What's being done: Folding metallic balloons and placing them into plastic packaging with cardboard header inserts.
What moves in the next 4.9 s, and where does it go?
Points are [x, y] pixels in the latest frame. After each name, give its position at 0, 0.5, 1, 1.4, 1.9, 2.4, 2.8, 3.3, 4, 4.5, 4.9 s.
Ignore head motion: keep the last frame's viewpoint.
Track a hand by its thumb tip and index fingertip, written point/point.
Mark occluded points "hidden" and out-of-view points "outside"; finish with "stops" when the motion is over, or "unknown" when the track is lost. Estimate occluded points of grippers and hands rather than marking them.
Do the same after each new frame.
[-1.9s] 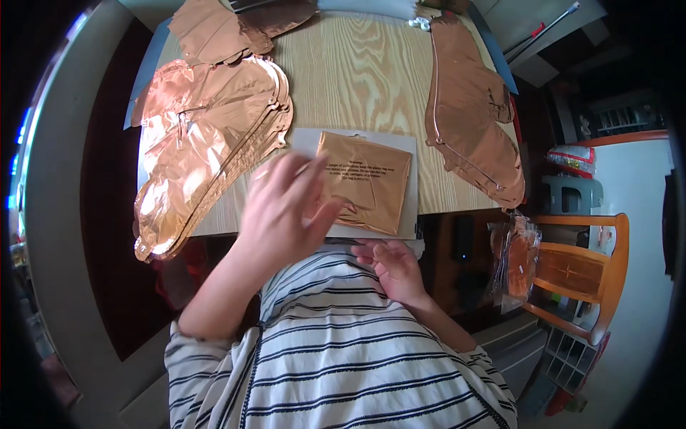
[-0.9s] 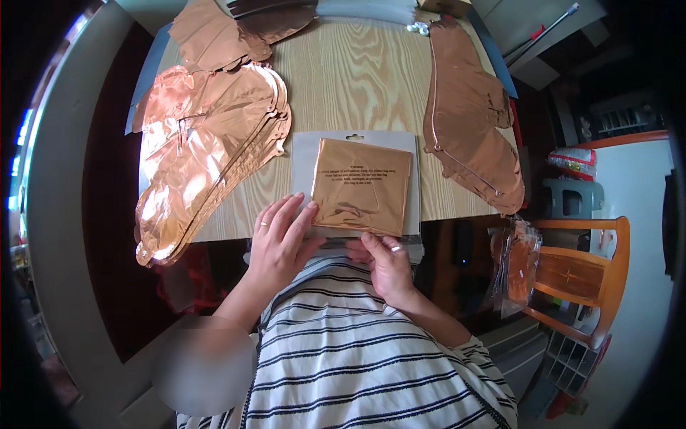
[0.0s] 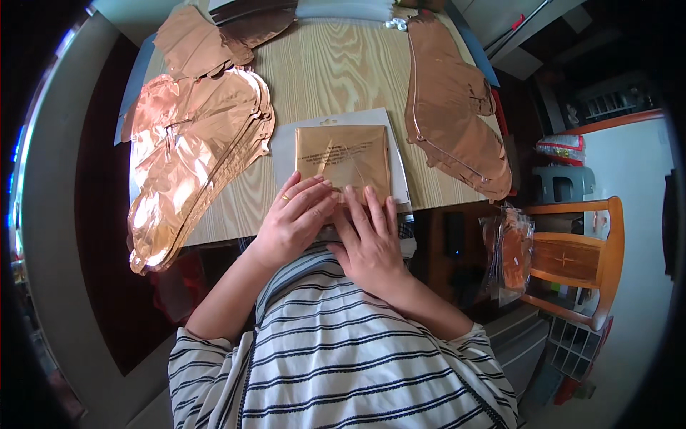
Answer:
clear bag with folded copper balloon and card: [341, 165] [337, 164] [333, 157] [330, 152] stops
cardboard box of straws: outside outside outside outside outside outside outside [370, 30] [369, 30] [406, 20] outside
bunch of clear straws: hidden hidden hidden hidden hidden hidden hidden hidden outside [316, 18] [309, 8]
left hand: [325, 216]/[335, 198] [325, 218]/[338, 203] [323, 214]/[330, 199] [322, 216]/[330, 202] [317, 208]/[323, 192] [296, 145]/[304, 129] [328, 8]/outside [339, 25]/[364, 17] outside [313, 41]/[324, 27] [316, 38]/[323, 19]
right hand: [332, 248]/[335, 209] [349, 248]/[336, 219] [392, 208]/[389, 198] [386, 24]/[386, 28] outside outside/[452, 0] outside/[437, 0] [407, 21]/[409, 27] [419, 28]/[426, 34] [453, 19]/[461, 26] outside/[464, 1]

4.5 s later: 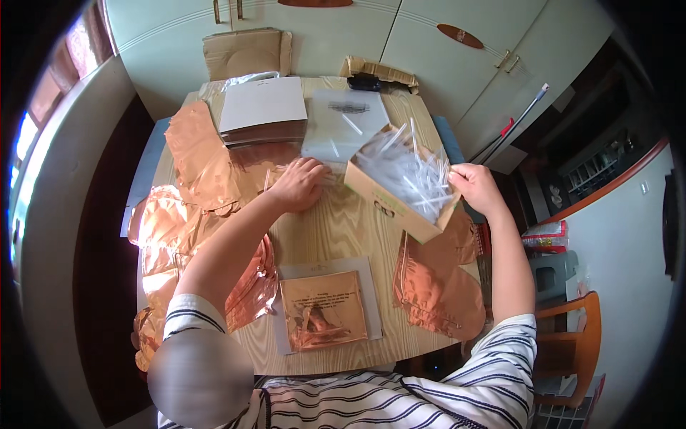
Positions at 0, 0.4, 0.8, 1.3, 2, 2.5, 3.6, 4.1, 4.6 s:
cardboard box of straws: [405, 180] [420, 128] [433, 115] [417, 116] stops
left hand: [316, 185]/[327, 170] [319, 186]/[327, 166] [288, 192]/[287, 169] [266, 216]/[268, 191] [302, 199]/[310, 189] [311, 184]/[316, 172] [309, 180]/[305, 151] [321, 213]/[325, 186] [318, 177]/[320, 173]
right hand: [449, 174]/[456, 178] [459, 133]/[461, 137] [462, 125]/[461, 129] [430, 111]/[432, 113] [335, 155]/[328, 154] [373, 183]/[378, 184] [381, 196]/[380, 196] [357, 182]/[361, 180] [331, 185]/[335, 185]

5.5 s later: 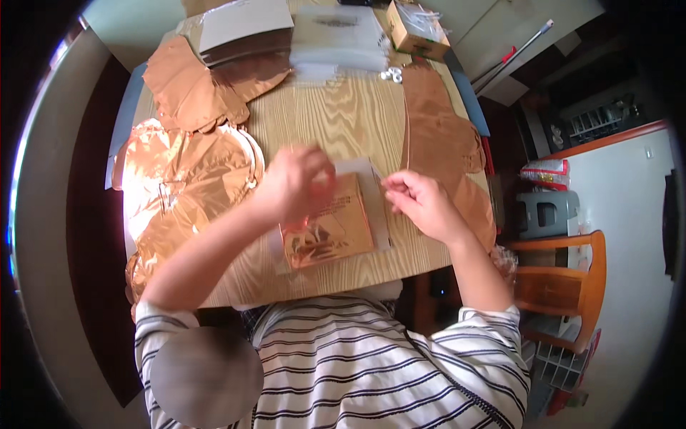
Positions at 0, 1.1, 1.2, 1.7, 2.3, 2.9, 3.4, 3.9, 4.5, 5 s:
single clear straw: [377, 175] [384, 256] [381, 243] [373, 226] stops
left hand: [330, 183]/[326, 170] [340, 264]/[340, 259] [340, 264]/[340, 260] [342, 269]/[349, 260] [346, 274]/[364, 265] [348, 280]/[366, 268] [266, 308]/[268, 301] [208, 309]/[205, 311] [207, 318]/[210, 325] [250, 334]/[236, 324]
right hand: [388, 193]/[385, 187] [384, 273]/[386, 251] [382, 265]/[385, 249] [389, 277]/[393, 268] [390, 288]/[398, 285] [371, 328]/[377, 326] [372, 282]/[379, 277] [374, 287]/[382, 283] [388, 289]/[394, 286] [379, 286]/[370, 258]

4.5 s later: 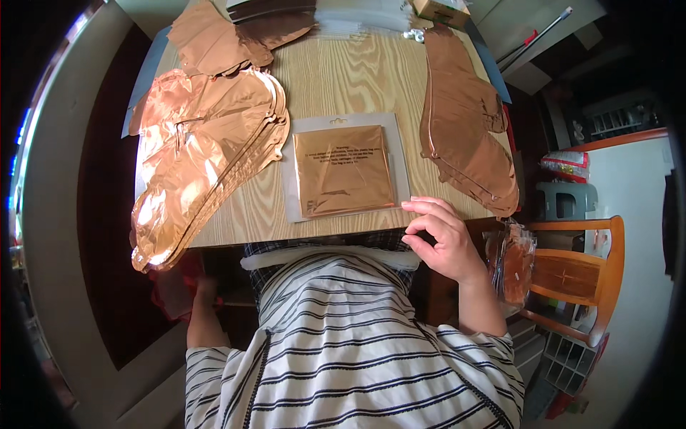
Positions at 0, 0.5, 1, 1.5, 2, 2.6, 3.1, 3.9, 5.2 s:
clear bag with folded copper balloon and card: [344, 168] [345, 168] [353, 203] [351, 193] [380, 232] [552, 156] hidden hidden hidden
copper foil letter A balloon: [204, 148] [204, 148] [204, 148] [204, 148] [204, 148] [204, 148] [204, 148] [222, 142] [300, 131]
left hand: [217, 277]/[220, 286] [257, 285]/[244, 274] [306, 249]/[297, 250] [298, 242]/[269, 204] [306, 233]/[293, 215] [315, 199]/[320, 190] [253, 198]/[257, 186] [241, 170]/[246, 176] [197, 165]/[193, 140]
right hand: [408, 237]/[415, 232] [398, 237]/[391, 201] [395, 238]/[405, 235] [400, 226]/[420, 197] [479, 239]/[518, 196] [544, 176]/[547, 177] [484, 185]/[488, 188] [364, 155]/[356, 158] [372, 140]/[378, 108]

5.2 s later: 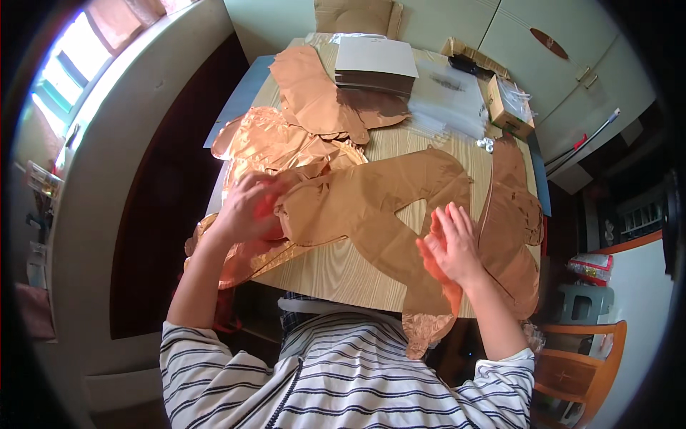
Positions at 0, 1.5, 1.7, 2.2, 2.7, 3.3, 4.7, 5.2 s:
copper foil letter A balloon: [370, 209] [409, 224] [415, 222] [432, 229] [351, 211] stops
large copper foil letter balloon: [511, 220] [508, 227] [506, 223] [504, 225] [522, 212] [594, 301] [418, 223] [415, 217]
left hand: [276, 211]/[278, 188] [320, 206]/[319, 170] [358, 239]/[366, 202] [408, 241]/[418, 214] [495, 203]/[496, 175] [506, 169]/[508, 139] [355, 141]/[349, 139] [350, 127]/[355, 123]
right hand: [430, 237]/[441, 209] [495, 190]/[510, 192] [494, 191]/[508, 194] [502, 191]/[505, 196] [548, 215]/[546, 214] [573, 273]/[571, 268] [429, 197]/[437, 180] [367, 140]/[363, 134]

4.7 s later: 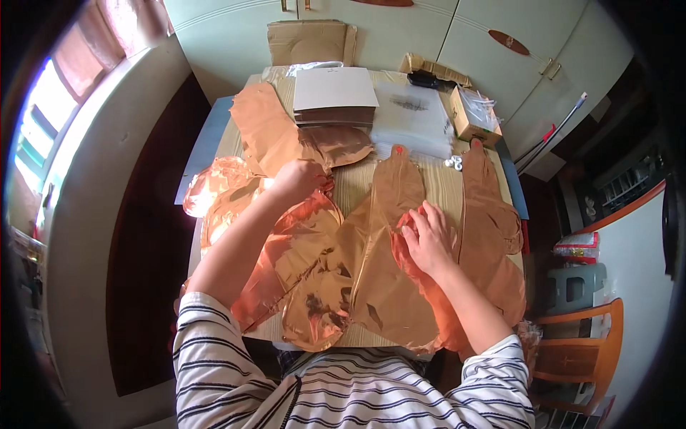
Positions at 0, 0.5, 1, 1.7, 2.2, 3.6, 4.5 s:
copper foil letter balloon with two arms: [281, 139] [281, 133] [280, 136] [279, 131] [252, 94] [438, 296] [406, 302]
left hand: [323, 181]/[318, 179] [317, 169]/[321, 163] [323, 185]/[320, 177] [313, 158]/[313, 134] [234, 74]/[233, 75] [378, 322]/[385, 287] [366, 293]/[372, 274]
right hand: [404, 228]/[410, 210] [335, 179]/[330, 172] [336, 167]/[331, 167] [327, 174]/[328, 170] [317, 167]/[326, 149] [465, 310]/[461, 300] [424, 343]/[423, 332]

